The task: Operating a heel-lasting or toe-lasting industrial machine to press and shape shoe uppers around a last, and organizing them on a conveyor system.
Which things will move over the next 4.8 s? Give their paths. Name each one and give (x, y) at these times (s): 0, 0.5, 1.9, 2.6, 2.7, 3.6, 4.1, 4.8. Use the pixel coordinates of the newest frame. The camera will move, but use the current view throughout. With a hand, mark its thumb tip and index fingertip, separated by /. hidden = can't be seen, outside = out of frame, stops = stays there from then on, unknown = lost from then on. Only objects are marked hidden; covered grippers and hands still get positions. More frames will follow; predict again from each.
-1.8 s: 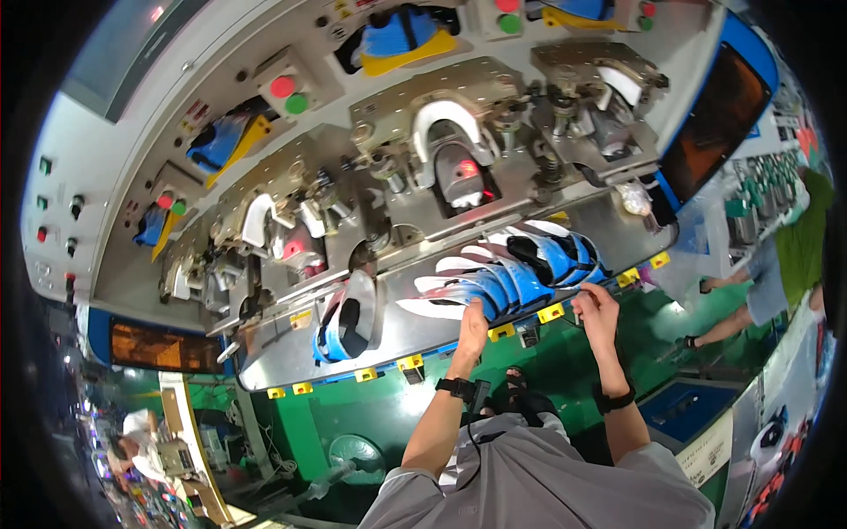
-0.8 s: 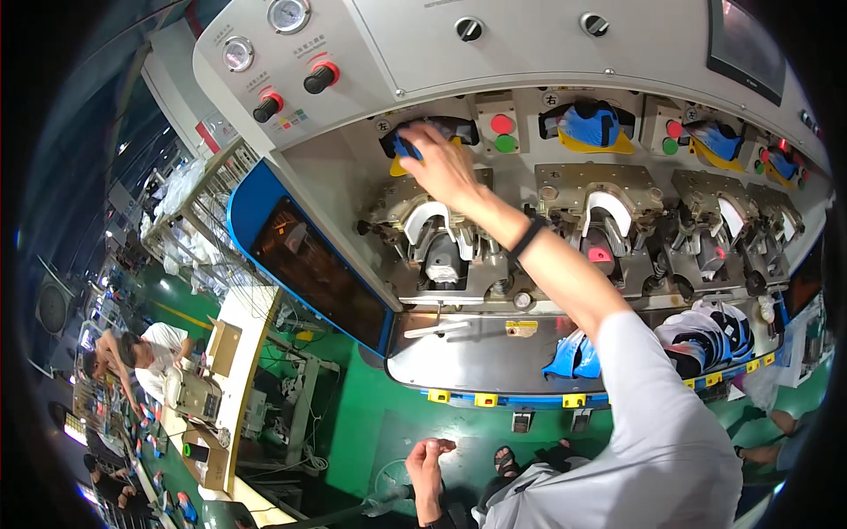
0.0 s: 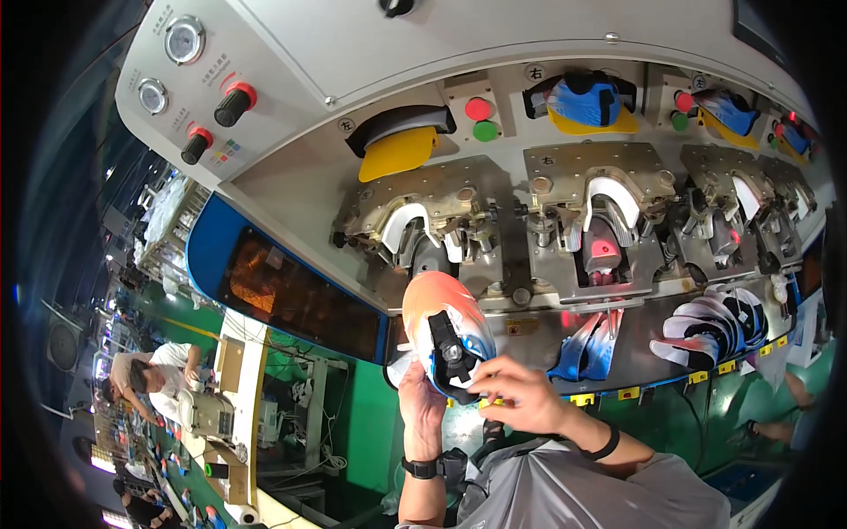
blue and orange shoe upper: (446, 333) (434, 286) (442, 283) (442, 288) (443, 286) (434, 281) stops
blue and orange shoe upper: (585, 101) (585, 101) (585, 101) (585, 101) (585, 101) (588, 182) (588, 304) (601, 268)
left hand: (417, 357)/(429, 343) (405, 296)/(414, 296) (412, 288)/(418, 293) (413, 290)/(418, 293) (417, 290)/(422, 292) (491, 313)/(516, 309) (557, 292)/(569, 288) (567, 267)/(577, 268)
right hand: (490, 406)/(482, 389) (468, 296)/(465, 311) (468, 286)/(468, 299) (464, 288)/(466, 299) (467, 288)/(468, 300) (614, 234)/(620, 212) (668, 310)/(653, 316) (637, 267)/(632, 290)

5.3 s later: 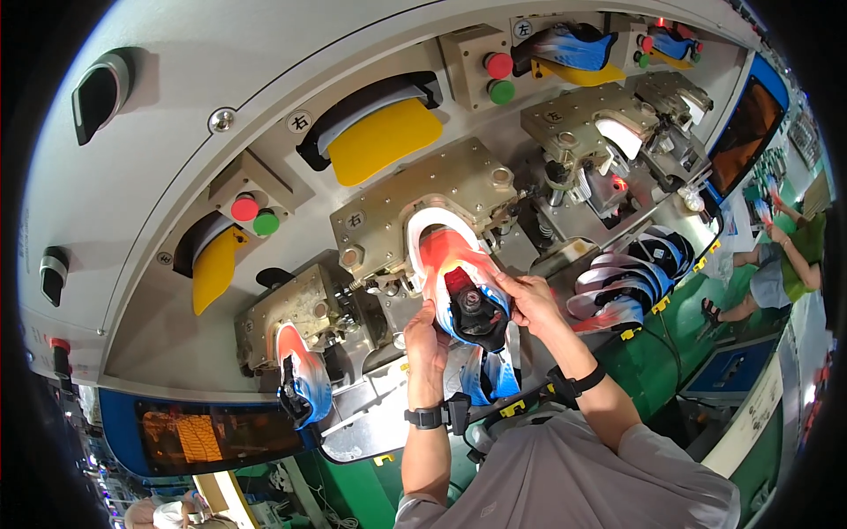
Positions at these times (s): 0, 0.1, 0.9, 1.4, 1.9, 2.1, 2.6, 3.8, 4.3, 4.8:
blue and orange shoe upper: (569, 48) (569, 48) (569, 48) (569, 48) (623, 94) (645, 224) (614, 216) (602, 207) stops
left hand: (426, 302)/(435, 293) (426, 301)/(436, 292) (426, 301)/(435, 292) (398, 329)/(407, 330) (571, 276)/(572, 260) (600, 249)/(604, 235) (581, 227)/(585, 219) (570, 220)/(575, 215) stops
right hand: (499, 271)/(504, 295) (498, 272)/(504, 295) (496, 278)/(496, 292) (556, 217)/(557, 210) (642, 131)/(641, 113) (694, 274)/(698, 259) (647, 200)/(644, 221) (625, 192)/(631, 206) (621, 194)/(623, 207) (621, 196)/(622, 209)

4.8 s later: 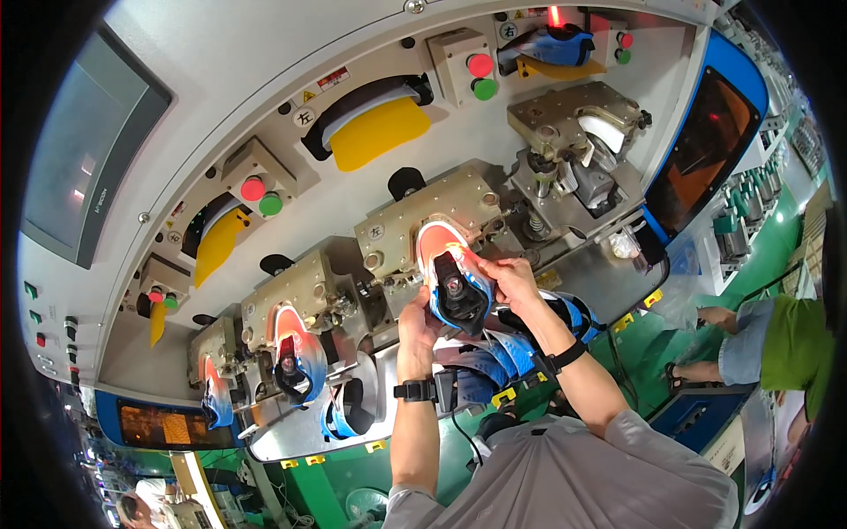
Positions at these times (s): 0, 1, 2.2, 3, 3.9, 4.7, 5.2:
blue and orange shoe upper: (552, 46) (608, 208) (598, 194) (599, 192) (601, 195) stops
left hand: (421, 288)/(433, 281) (553, 244)/(563, 234) (561, 207)/(568, 211) (558, 213)/(564, 212) (557, 208)/(561, 208) (462, 412)/(446, 411) (472, 365)/(469, 362)
right hand: (481, 260)/(483, 274) (651, 263)/(655, 246) (626, 185)/(626, 205) (623, 188)/(619, 202) (619, 193)/(618, 205) (551, 367)/(546, 360) (491, 383)/(469, 360)

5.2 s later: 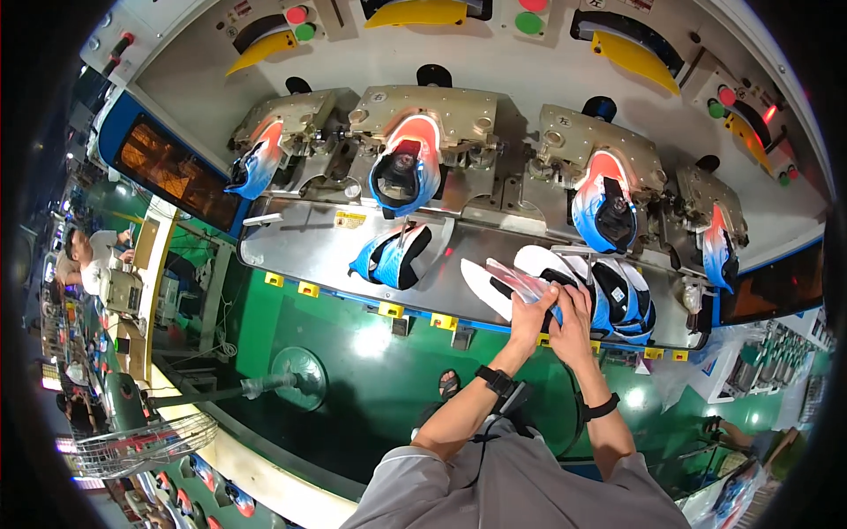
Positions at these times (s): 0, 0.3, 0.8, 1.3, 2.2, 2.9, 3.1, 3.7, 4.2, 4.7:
blue and orange shoe upper: (404, 255) (404, 255) (408, 245) (378, 248) (305, 312) (273, 282) (226, 199) (260, 38) stops
blue and orange shoe upper: (376, 257) (376, 257) (382, 249) (352, 250) (279, 329) (245, 277) (221, 263) (181, 228) (186, 218) (204, 224)
blue and orange shoe upper: (532, 287) (500, 286) (351, 415) (280, 397) (236, 345) (206, 301) (186, 281) (154, 234) (156, 224) (175, 236)
blue and orange shoe upper: (510, 296) (468, 293) (331, 424) (272, 406) (242, 355) (214, 314) (194, 295) (163, 249) (168, 241) (180, 233)
left hand: (558, 289)/(549, 286) (507, 313)/(499, 292) (337, 457)/(333, 418) (279, 438)/(284, 392) (281, 383)/(293, 329) (256, 331)/(250, 286) (228, 313)/(220, 275) (174, 279)/(186, 245) (172, 267)/(190, 232) (187, 282)/(212, 236)
right hand: (560, 317)/(563, 283) (545, 334)/(569, 278) (372, 273)/(422, 256) (373, 257)/(381, 251) (362, 329)/(334, 324) (311, 327)/(324, 285) (263, 249)/(275, 229) (258, 42)/(259, 29) (335, 29)/(354, 39) (217, 277)/(210, 232)

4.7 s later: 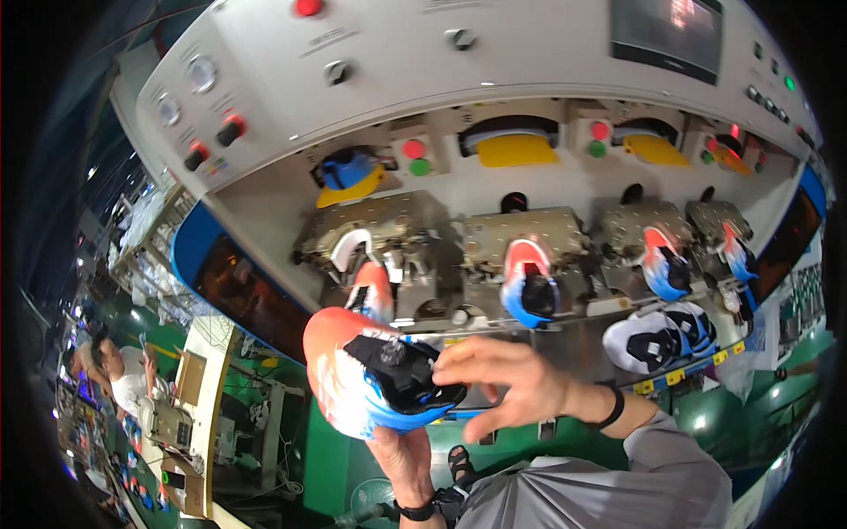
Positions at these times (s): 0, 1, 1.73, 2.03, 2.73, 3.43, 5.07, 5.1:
blue and orange shoe upper: (386, 370) (508, 138) stops
blue and orange shoe upper: (357, 387) (413, 342) (598, 347) (716, 250) (645, 137) (653, 138) stops
blue and orange shoe upper: (272, 362) (385, 331) (647, 349) (721, 322) (694, 282) (776, 229) (726, 150) (726, 150)
left hand: (380, 434)/(372, 383) (417, 389)/(417, 349) (624, 395)/(571, 351) (679, 361)/(654, 339) (621, 363)/(605, 335) (739, 267)/(730, 249) (648, 288)/(644, 294) (646, 291)/(644, 295)
right hand: (462, 414)/(449, 373) (541, 139)/(556, 127) (662, 379)/(649, 342) (739, 306)/(749, 286) (659, 144)/(663, 134) (783, 287)/(777, 257) (750, 175)/(747, 185) (749, 180)/(747, 191)

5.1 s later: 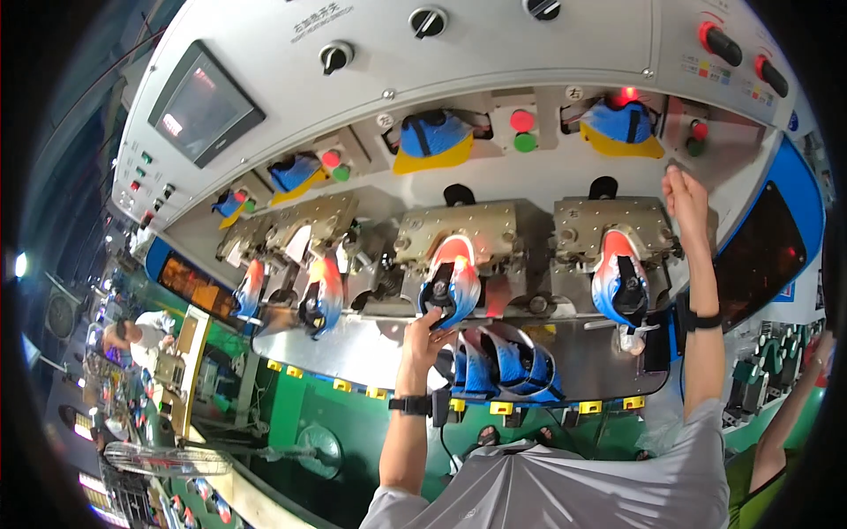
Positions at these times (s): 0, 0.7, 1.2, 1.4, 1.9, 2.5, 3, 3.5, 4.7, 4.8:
blue and orange shoe upper: (249, 291) (249, 291) (249, 291) (249, 291) (249, 291) (245, 289) (238, 373) (263, 405) (383, 415) (391, 413)
blue and orange shoe upper: (322, 295) (322, 295) (322, 295) (309, 306) (235, 383) (230, 387) (240, 380) (259, 407) (372, 401) (372, 403)
blue and orange shoe upper: (450, 282) (377, 406) (248, 423) (237, 415) (234, 390) (226, 396) (240, 392) (255, 413) (355, 398) (351, 400)
left hand: (433, 309)/(441, 313) (338, 446)/(348, 408) (252, 453)/(261, 436) (242, 438)/(249, 418) (251, 408)/(254, 392) (235, 391)/(242, 386) (243, 392)/(253, 381) (261, 432)/(272, 402) (365, 449)/(362, 411) (376, 455)/(372, 407)
right hand: (667, 167)/(662, 186) (387, 396)/(394, 373) (326, 343)/(310, 323) (314, 343)/(308, 330) (238, 405)/(240, 394) (248, 319)/(244, 308) (240, 394)/(247, 377) (281, 426)/(283, 404) (611, 344)/(621, 322) (613, 338)/(623, 323)

